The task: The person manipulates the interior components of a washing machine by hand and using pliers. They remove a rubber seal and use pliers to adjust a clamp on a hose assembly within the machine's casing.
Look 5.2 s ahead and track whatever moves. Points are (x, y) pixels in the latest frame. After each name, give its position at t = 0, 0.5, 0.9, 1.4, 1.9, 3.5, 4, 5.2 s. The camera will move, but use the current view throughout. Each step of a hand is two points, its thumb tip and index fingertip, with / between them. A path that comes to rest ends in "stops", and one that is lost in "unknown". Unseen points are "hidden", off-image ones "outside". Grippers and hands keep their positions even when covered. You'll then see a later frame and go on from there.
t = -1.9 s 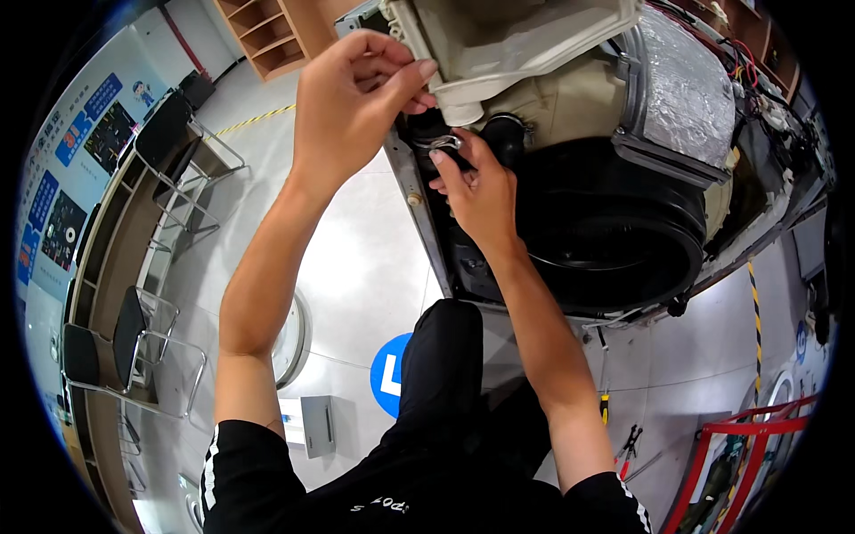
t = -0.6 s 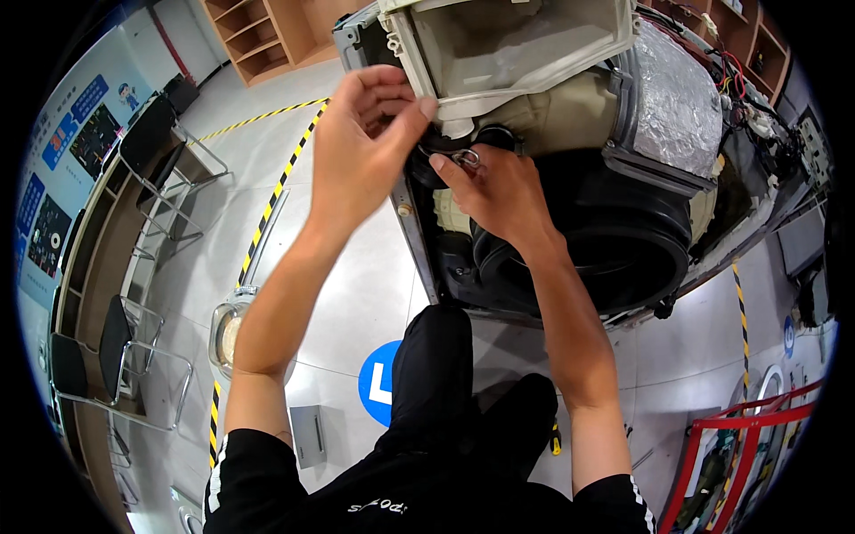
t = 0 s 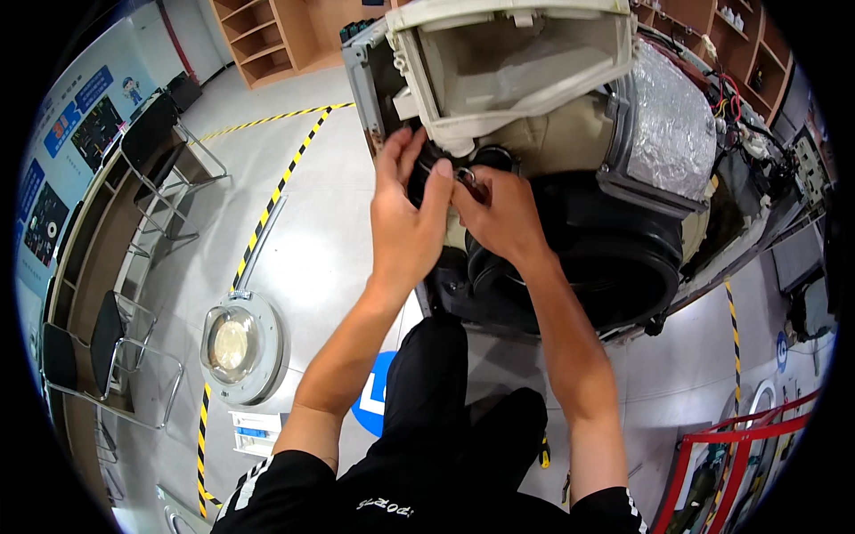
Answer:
black rubber hose with wire clamp: (430, 174) (441, 155) (451, 156) (449, 167) (447, 167) hidden (408, 163) (453, 172)
yellow and black pliers: hidden hidden hidden hidden hidden (563, 464) (561, 473) (523, 280)
left hand: (442, 160)/(407, 131) (465, 143)/(449, 127) (469, 144)/(448, 133) (457, 131)/(449, 131) (448, 130)/(442, 123) unknown
right hand: (443, 185)/(466, 206) (450, 182)/(461, 205) (453, 188)/(462, 203) (437, 180)/(458, 211) (442, 186)/(466, 201) (551, 490)/(578, 484) (543, 487)/(565, 483) (511, 307)/(501, 279)

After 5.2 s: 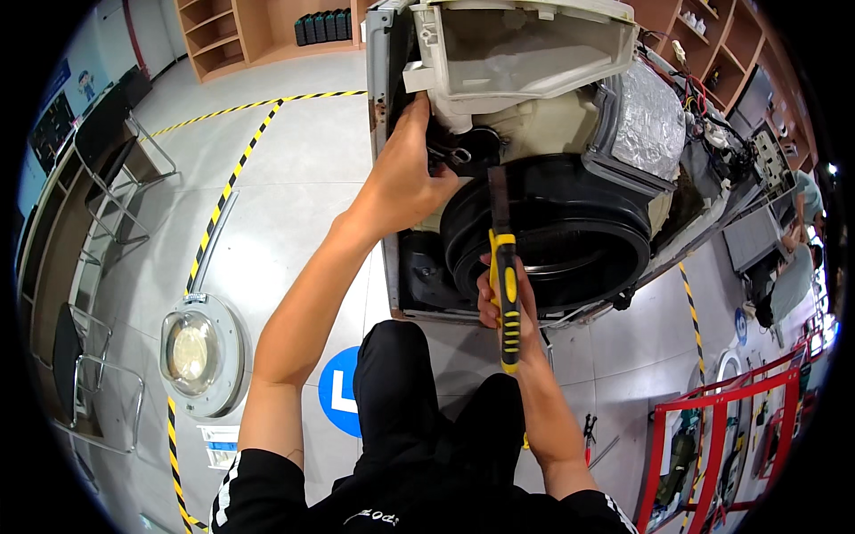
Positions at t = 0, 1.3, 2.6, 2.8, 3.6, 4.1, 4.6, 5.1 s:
black rubber hose with wire clamp: (442, 152) (426, 141) (444, 216) (444, 216) (429, 215) (428, 217) (425, 216) (421, 215)
yellow and black pliers: (504, 260) (419, 237) (475, 281) (482, 278) (485, 304) (484, 305) (462, 306) (454, 310)
left hand: (446, 166)/(422, 94) (437, 160)/(435, 104) (436, 253)/(421, 206) (440, 240)/(438, 223) (429, 234)/(429, 219) (425, 236)/(430, 220) (409, 233)/(424, 224) (409, 233)/(425, 227)
right hand: (503, 284)/(485, 259) (392, 308)/(439, 233) (469, 312)/(463, 278) (475, 313)/(465, 277) (484, 346)/(468, 327) (488, 343)/(468, 315) (464, 346)/(465, 309) (458, 344)/(452, 314)

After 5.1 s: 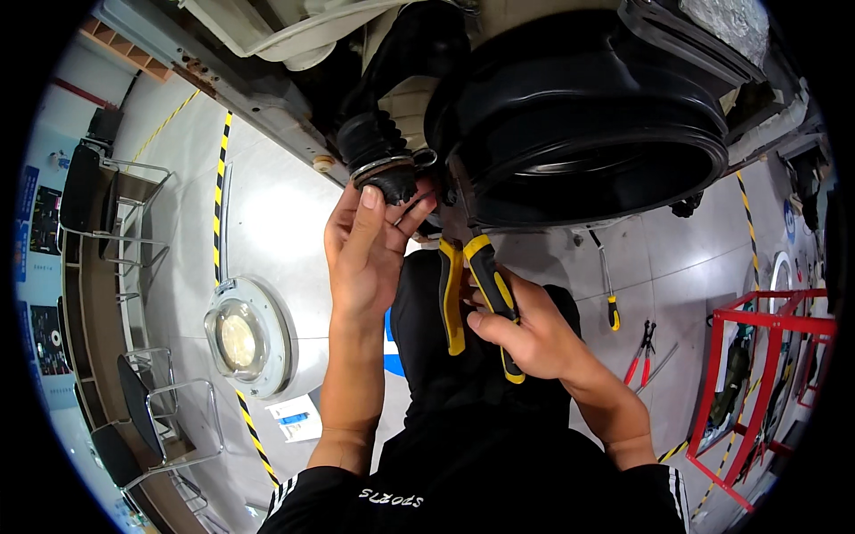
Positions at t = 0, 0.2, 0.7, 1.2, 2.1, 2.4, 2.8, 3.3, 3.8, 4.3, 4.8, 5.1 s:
black rubber hose with wire clamp: (378, 159) (378, 158) (379, 158) (374, 160) (377, 158) (367, 154) (335, 124) (335, 124) (335, 124) (335, 124) (335, 124) (355, 140)
yellow and black pliers: (469, 260) (467, 261) (467, 259) (478, 248) (513, 285) (506, 297) (490, 283) (493, 288) (481, 278) (462, 273) (477, 278) (466, 280)
left hand: (368, 190)/(396, 167) (368, 189)/(395, 166) (370, 187)/(398, 168) (363, 192)/(395, 173) (356, 185)/(391, 174) (324, 179)/(380, 166) (426, 316)/(466, 290) (467, 314)/(463, 349) (445, 296)/(452, 337) (465, 303)/(475, 312) (351, 171)/(310, 59) (354, 175)/(368, 107)
right hand: (473, 321)/(467, 267) (477, 319)/(471, 270) (477, 312)/(470, 293) (490, 320)/(469, 253) (514, 305)/(477, 279) (479, 297)/(480, 286) (495, 285)/(510, 271) (497, 296)/(517, 295) (495, 300)/(491, 296) (435, 410)/(457, 270) (527, 416)/(447, 286) (555, 411)/(442, 292)

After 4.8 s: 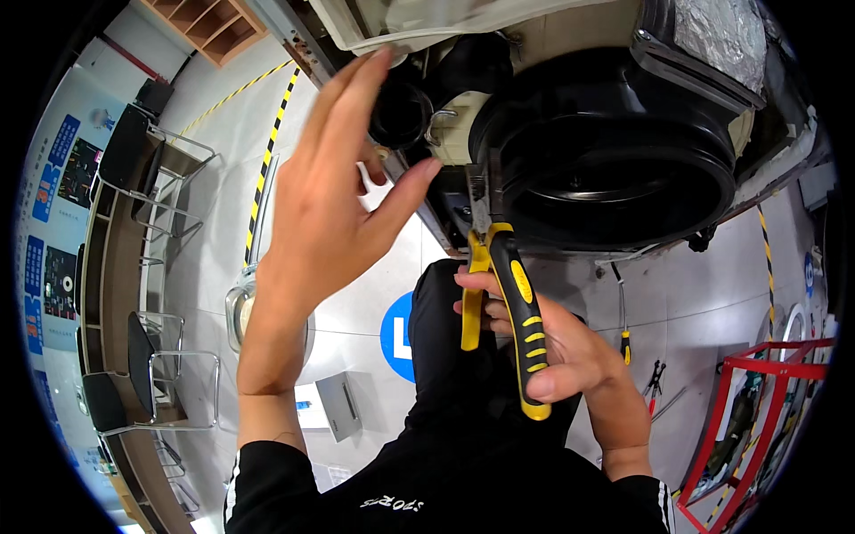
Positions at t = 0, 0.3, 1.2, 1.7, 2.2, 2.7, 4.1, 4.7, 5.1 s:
black rubber hose with wire clamp: (399, 115) (409, 133) (413, 142) (410, 144) (404, 145) (402, 143) (412, 139) stops
yellow and black pliers: (496, 264) (486, 260) (482, 250) (499, 248) (484, 254) (499, 244) (513, 234) stops
left hand: (403, 155)/(387, 60) (403, 163)/(424, 107) (392, 184)/(412, 157) (390, 187)/(411, 161) (374, 185)/(394, 158) (369, 189)/(402, 155) (373, 182)/(409, 149) stops
right hand: (526, 391)/(468, 276) (553, 381)/(463, 277) (558, 349)/(479, 258) (537, 356)/(493, 250) (573, 355)/(490, 252) (617, 325)/(510, 224) (615, 304)/(527, 230) (612, 301)/(523, 232) (613, 296)/(520, 229)

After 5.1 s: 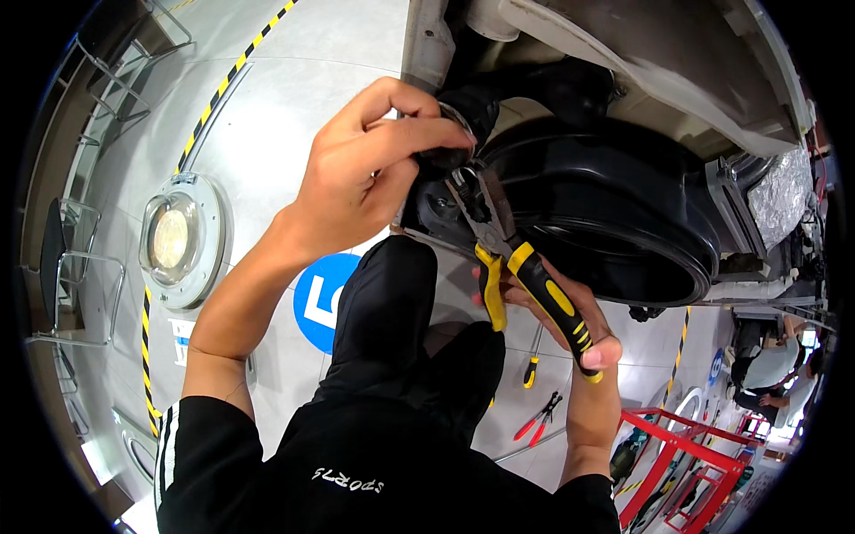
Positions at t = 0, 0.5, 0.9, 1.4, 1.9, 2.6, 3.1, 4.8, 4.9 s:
yellow and black pliers: (508, 256) (515, 255) (520, 256) (523, 259) (520, 270) (528, 258) (527, 267) (461, 401) (457, 401)
left hand: (386, 151)/(452, 136) (391, 147)/(455, 132) (430, 187)/(476, 159) (456, 207)/(478, 158) (453, 205)/(481, 159) (458, 194)/(482, 157) (456, 197)/(487, 155) (432, 171)/(482, 144) (429, 172)/(478, 144)
right hand: (587, 359)/(508, 254) (602, 348)/(521, 246) (599, 344)/(524, 250) (603, 346)/(521, 262) (567, 366)/(509, 282) (585, 333)/(510, 274) (563, 340)/(525, 297) (508, 433)/(435, 400) (502, 433)/(433, 401)

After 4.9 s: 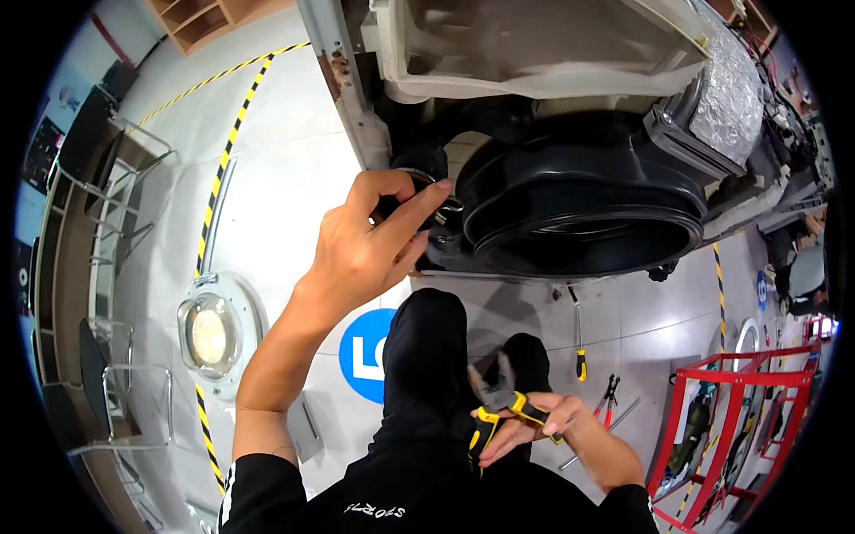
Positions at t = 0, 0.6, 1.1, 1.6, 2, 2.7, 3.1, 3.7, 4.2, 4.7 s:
black rubber hose with wire clamp: (417, 178) (388, 228) (403, 242) (400, 237) (391, 271) (379, 233) (387, 247) (377, 245) (377, 252) (368, 260)
yellow and black pliers: (502, 411) hidden outside (452, 373) (424, 363) (397, 343) (411, 351) (410, 351) (412, 353) (426, 344)
left hand: (410, 226)/(438, 191) (409, 236)/(381, 204) (426, 237)/(400, 254) (409, 228)/(415, 244) (401, 232)/(410, 242) (374, 213)/(392, 227) (385, 226)/(406, 234) (369, 223)/(395, 239) (375, 228)/(393, 239) (371, 228)/(382, 233)

